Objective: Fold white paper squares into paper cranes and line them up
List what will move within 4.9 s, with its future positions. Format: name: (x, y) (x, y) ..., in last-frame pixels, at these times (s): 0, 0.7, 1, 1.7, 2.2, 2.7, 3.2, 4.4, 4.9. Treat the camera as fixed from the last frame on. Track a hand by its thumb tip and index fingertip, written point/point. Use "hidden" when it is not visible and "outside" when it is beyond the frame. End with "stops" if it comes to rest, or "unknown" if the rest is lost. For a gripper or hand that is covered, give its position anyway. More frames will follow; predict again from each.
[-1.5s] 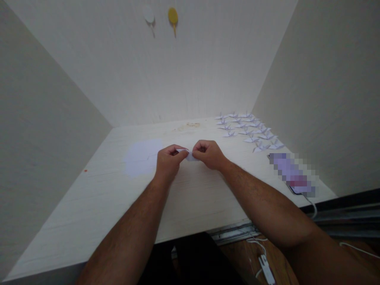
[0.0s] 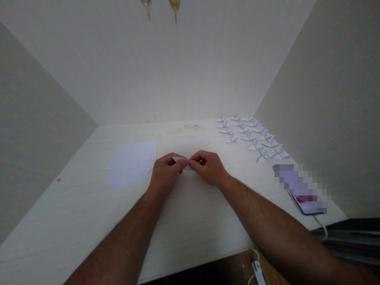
partly folded white paper crane: (185, 164) (184, 165) (185, 164) (190, 167) (188, 155) (187, 159) (187, 158) (187, 160) (186, 162)
right hand: (189, 162)/(191, 165) (190, 163)/(191, 166) (189, 161)/(192, 164) (194, 163)/(195, 165) (188, 159)/(195, 158) (191, 158)/(195, 159) (193, 158)/(191, 158) (193, 159)/(196, 163) (191, 162)/(187, 164)

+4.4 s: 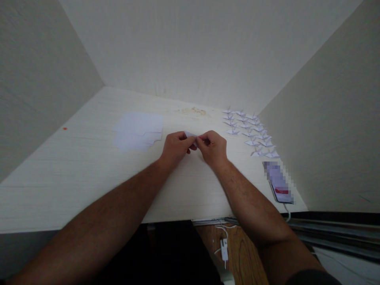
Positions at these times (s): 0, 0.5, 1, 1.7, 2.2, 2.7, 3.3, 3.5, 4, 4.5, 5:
left hand: (196, 138)/(194, 143) (192, 136)/(190, 143) (193, 134)/(191, 139) (196, 136)/(193, 139) (194, 136)/(192, 141) (196, 136)/(192, 141) (193, 135)/(190, 139) (193, 134)/(190, 138) (179, 117)/(192, 131) (197, 137)/(192, 136) (197, 138)/(194, 143)
right hand: (198, 138)/(199, 142) (195, 140)/(191, 141) (196, 142)/(190, 141) (196, 138)/(199, 141) (195, 138)/(198, 141) (195, 137)/(198, 142) (195, 139)/(197, 142) (195, 139)/(198, 144) (199, 135)/(198, 136) (198, 136)/(198, 135) (197, 138)/(199, 140)

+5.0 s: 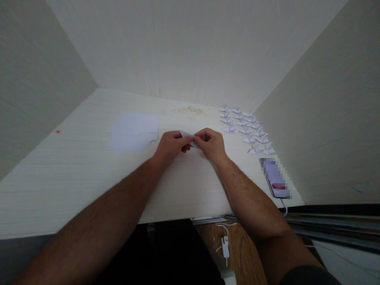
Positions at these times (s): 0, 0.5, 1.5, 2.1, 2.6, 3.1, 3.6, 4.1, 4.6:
left hand: (193, 137)/(190, 142) (191, 137)/(189, 140) (193, 136)/(191, 135) (191, 134)/(189, 138) (192, 135)/(190, 138) (191, 134)/(190, 135) stops

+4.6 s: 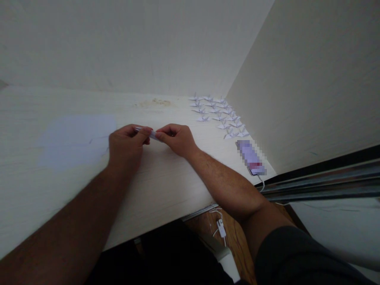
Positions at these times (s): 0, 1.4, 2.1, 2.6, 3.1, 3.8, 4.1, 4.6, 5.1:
partly folded white paper crane: (150, 134) (158, 135) (155, 130) stops
right hand: (153, 134)/(156, 135) (161, 132)/(165, 136) (158, 134)/(159, 134) (153, 136)/(158, 134) (155, 134)/(159, 132) (157, 133)/(160, 133) stops

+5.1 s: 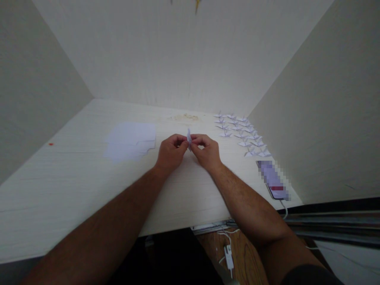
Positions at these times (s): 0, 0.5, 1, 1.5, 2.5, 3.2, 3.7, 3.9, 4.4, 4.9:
partly folded white paper crane: (189, 139) (190, 138) (190, 139) (190, 140) (190, 141) (190, 141) (191, 141) (192, 143) stops
left hand: (189, 142)/(188, 143) (188, 142)/(187, 142) (189, 142)/(187, 142) (189, 142)/(188, 143) (187, 143)/(186, 139) (189, 143)/(188, 147) stops
right hand: (191, 143)/(192, 144) (191, 143)/(192, 145) (190, 143)/(192, 141) (192, 143)/(193, 141) (192, 141)/(197, 138) (192, 142)/(197, 138) (192, 141)/(194, 140) (192, 141)/(195, 141) (192, 140)/(196, 143) (192, 138)/(194, 141)

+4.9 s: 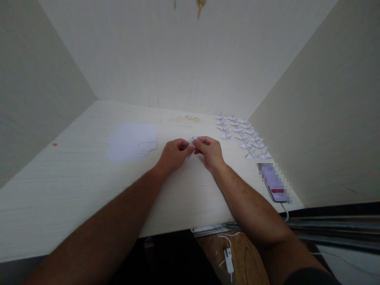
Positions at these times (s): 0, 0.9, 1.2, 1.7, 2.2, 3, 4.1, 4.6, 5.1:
partly folded white paper crane: (192, 146) (186, 143) (186, 141) (195, 142) (198, 141) (196, 141) (190, 145) (191, 147) (192, 148)
left hand: (195, 147)/(190, 151) (189, 144)/(185, 146) (189, 145)/(185, 144) (186, 142)/(185, 143) (178, 135)/(173, 143) (184, 138)/(182, 149) (191, 149)/(187, 144) (191, 148)/(188, 144) (191, 151)/(189, 147)
right hand: (193, 139)/(196, 142) (198, 135)/(201, 147) (197, 140)/(198, 139) (195, 141)/(196, 145) (197, 139)/(199, 145) (195, 140)/(197, 143) (191, 147)/(195, 144) (192, 148)/(194, 146) (195, 150)/(194, 148)

